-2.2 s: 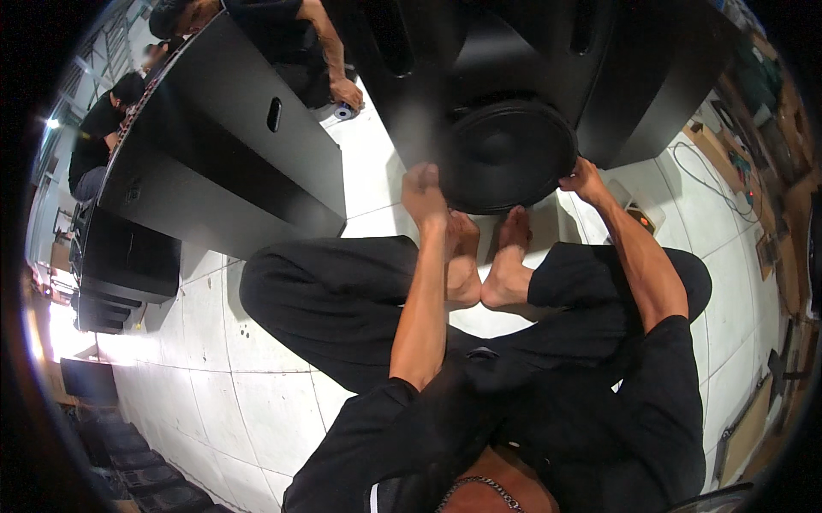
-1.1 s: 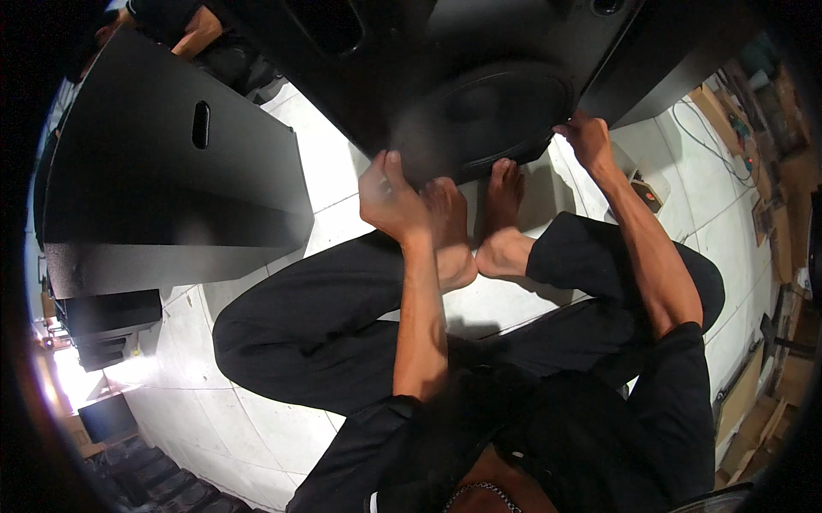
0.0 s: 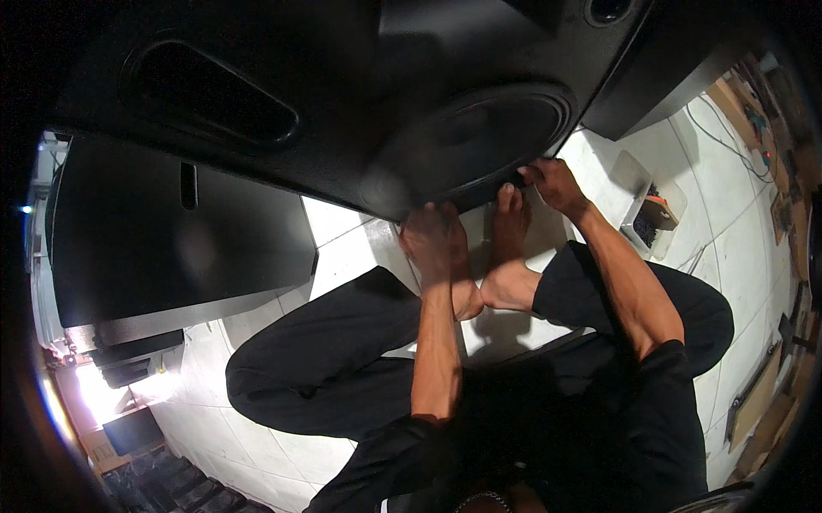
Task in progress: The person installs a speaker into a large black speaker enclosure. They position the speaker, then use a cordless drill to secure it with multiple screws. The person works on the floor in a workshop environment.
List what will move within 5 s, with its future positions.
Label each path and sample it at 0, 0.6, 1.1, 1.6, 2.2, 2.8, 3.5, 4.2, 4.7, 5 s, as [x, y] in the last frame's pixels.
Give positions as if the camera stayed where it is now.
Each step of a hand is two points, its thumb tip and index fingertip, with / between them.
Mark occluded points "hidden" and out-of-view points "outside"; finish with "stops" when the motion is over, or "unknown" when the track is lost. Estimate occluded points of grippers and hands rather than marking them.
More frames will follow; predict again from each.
round black speaker driver: [473, 144] [462, 143] [432, 128] [418, 127] [428, 133] [438, 133] [420, 139] [416, 134] stops
left hand: [447, 207]/[439, 217] [428, 202]/[438, 208] [422, 198]/[430, 198] [409, 199]/[425, 200] [408, 204]/[428, 201] [386, 207]/[457, 192] [376, 202]/[437, 161] [383, 196]/[456, 178] [382, 200]/[458, 182] [382, 197]/[453, 177]
right hand: [523, 169]/[526, 173] [518, 167]/[522, 170] [505, 167]/[511, 166] [500, 161]/[503, 166] [502, 162]/[507, 174] [507, 163]/[512, 173] [641, 219]/[647, 224] [641, 242]/[633, 231] [637, 240]/[634, 228] [688, 239]/[687, 230]

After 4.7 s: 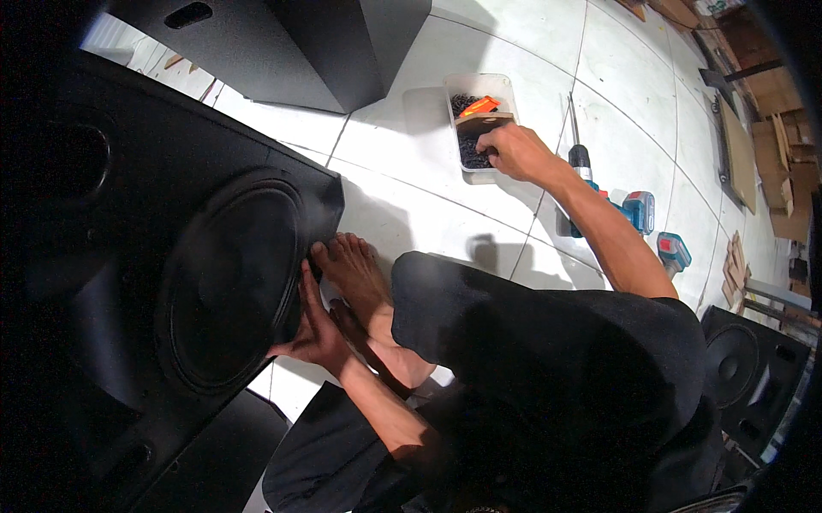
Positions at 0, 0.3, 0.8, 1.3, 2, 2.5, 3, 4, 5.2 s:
round black speaker driver: [234, 282] [231, 283] [225, 286] [230, 283] [229, 283] [235, 280] [251, 249] [267, 213] hidden
blue cordless drill with long bit: [584, 192] [584, 192] [577, 243] [587, 259] [587, 259] [588, 260] [600, 269] [517, 370] [493, 377]
small black screw: hidden [564, 111] [560, 126] [557, 139] [555, 141] [554, 141] [484, 149] [244, 214] [222, 219]
left hand: [259, 351]/[299, 273] [258, 348]/[291, 273] [256, 356]/[288, 276] [259, 350]/[290, 274] [257, 352]/[291, 270] [257, 347]/[292, 272] [271, 347]/[273, 274] [272, 333]/[287, 262] unknown
right hand: [495, 159]/[483, 150] [545, 111]/[538, 102] [586, 190]/[586, 181] [566, 141]/[558, 137] [552, 141]/[549, 134] [608, 271]/[596, 232] [612, 278]/[613, 241] [486, 356]/[473, 336] [464, 357]/[440, 330]

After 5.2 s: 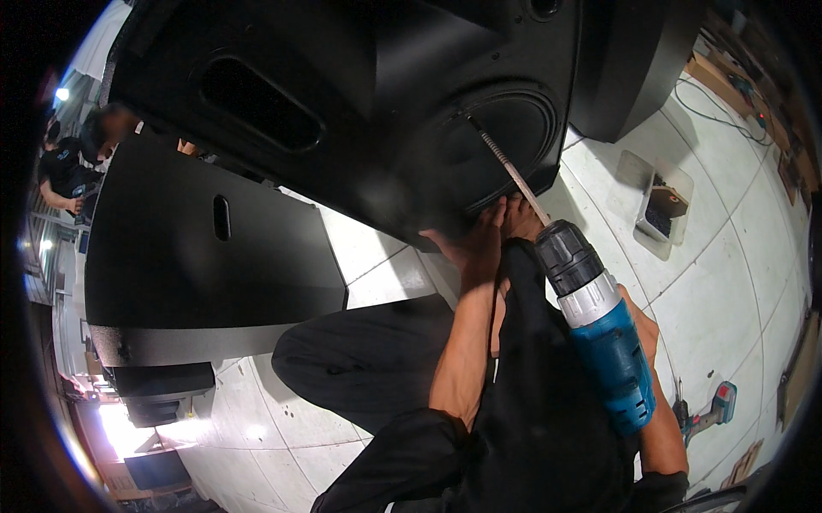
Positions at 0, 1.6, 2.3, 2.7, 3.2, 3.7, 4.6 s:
blue cordless drill with long bit: [609, 346] [607, 349] [605, 342] [605, 342] [609, 341] [612, 338] [606, 326]
small black screw: [470, 121] [460, 112] [460, 115] [455, 108] [460, 107] [466, 107] [457, 102]
right hand: [591, 326]/[602, 281] [594, 326]/[606, 284] [587, 327]/[601, 278] [588, 325]/[599, 279] [591, 324]/[603, 276] [592, 320]/[606, 271] [589, 307]/[599, 259]

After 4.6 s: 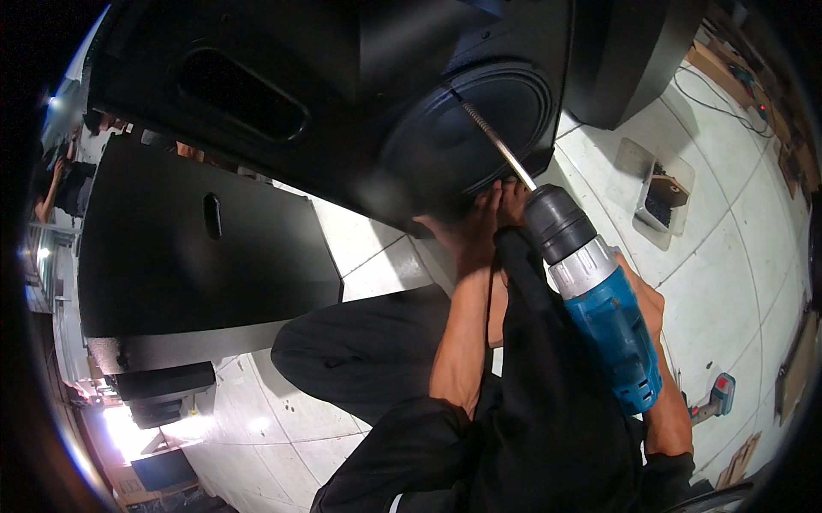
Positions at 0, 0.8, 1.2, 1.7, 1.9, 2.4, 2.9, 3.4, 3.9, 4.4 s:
round black speaker driver: [467, 135] [469, 136] [466, 135] [465, 132] [459, 132] [469, 138] [460, 132] [473, 131] [448, 136] [452, 135]
blue cordless drill with long bit: [606, 321] [629, 322] [638, 319] [628, 311] [631, 310] [641, 311] [601, 285] hidden [792, 338] [737, 296]
left hand: [415, 217]/[466, 183] [413, 219]/[460, 174] [415, 216]/[467, 178] [412, 216]/[464, 174] [408, 214]/[459, 175] [422, 211]/[461, 178] [435, 192]/[447, 167] [490, 174]/[442, 177] [412, 210]/[438, 189] [580, 194]/[583, 195]
right hand: [588, 301]/[599, 253] [608, 285]/[626, 258] [610, 294]/[630, 260] [609, 285]/[629, 250] [604, 289]/[623, 253] [625, 283]/[639, 257] [602, 288]/[611, 235] [764, 360]/[792, 332] [762, 331]/[781, 309] [720, 303]/[724, 272]

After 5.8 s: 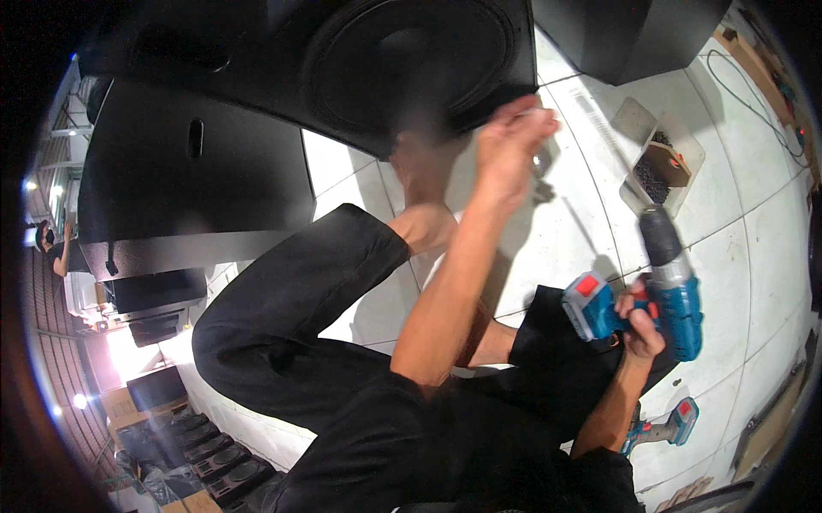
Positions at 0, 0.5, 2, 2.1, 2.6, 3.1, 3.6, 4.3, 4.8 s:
blue cordless drill with long bit: [677, 305] [630, 306] [517, 268] [515, 267] [511, 265] [513, 263] [512, 262] [510, 257] [510, 253]
left hand: [542, 112]/[540, 105] [447, 120]/[450, 118] [469, 144]/[457, 134] [467, 144]/[454, 133] [464, 140]/[454, 131] [461, 138]/[453, 132] [471, 129]/[462, 135] [467, 125]/[458, 125] [469, 123]/[460, 125]
right hand: [633, 317]/[638, 277] [580, 319]/[603, 274] [547, 262]/[533, 234] [546, 262]/[532, 234] [543, 259]/[530, 233] [545, 261]/[534, 233] [542, 257]/[534, 236] [543, 255]/[535, 236] [538, 252]/[529, 226]

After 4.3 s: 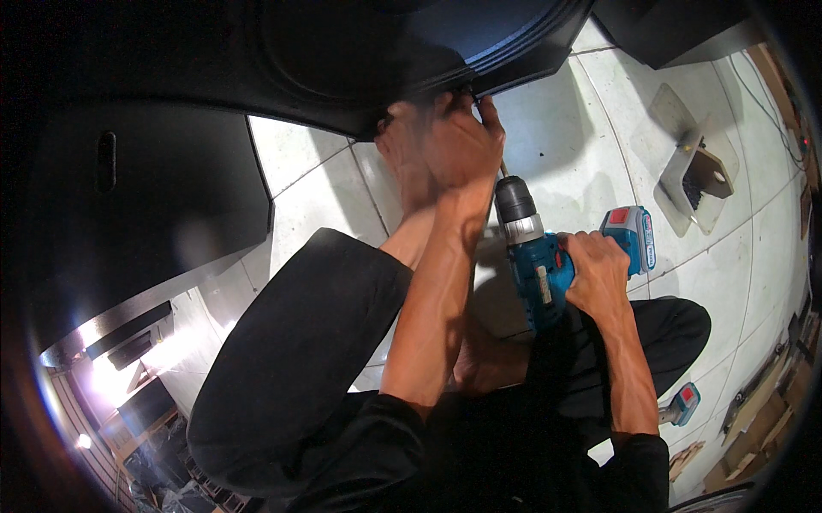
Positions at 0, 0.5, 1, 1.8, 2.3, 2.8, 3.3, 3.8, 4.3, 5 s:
blue cordless drill with long bit: [534, 267] [535, 263] [534, 261] [533, 259] [533, 251] [537, 246] [539, 246] [541, 243] [544, 241] [557, 262]
left hand: [484, 101]/[469, 99] [484, 97]/[469, 99] [467, 114]/[445, 102] [486, 97]/[466, 100] [489, 98]/[468, 100] [529, 196]/[513, 208] [529, 198]/[526, 218] [527, 193]/[528, 211] [522, 186]/[523, 206] [549, 65]/[541, 55]
right hand: [571, 264]/[565, 244] [566, 261]/[560, 233] [563, 258]/[560, 237] [569, 253]/[559, 235] [563, 250]/[559, 230] [561, 241]/[556, 212] [563, 241]/[560, 219] [568, 229]/[566, 215] [571, 229]/[565, 201] [589, 275]/[591, 238]

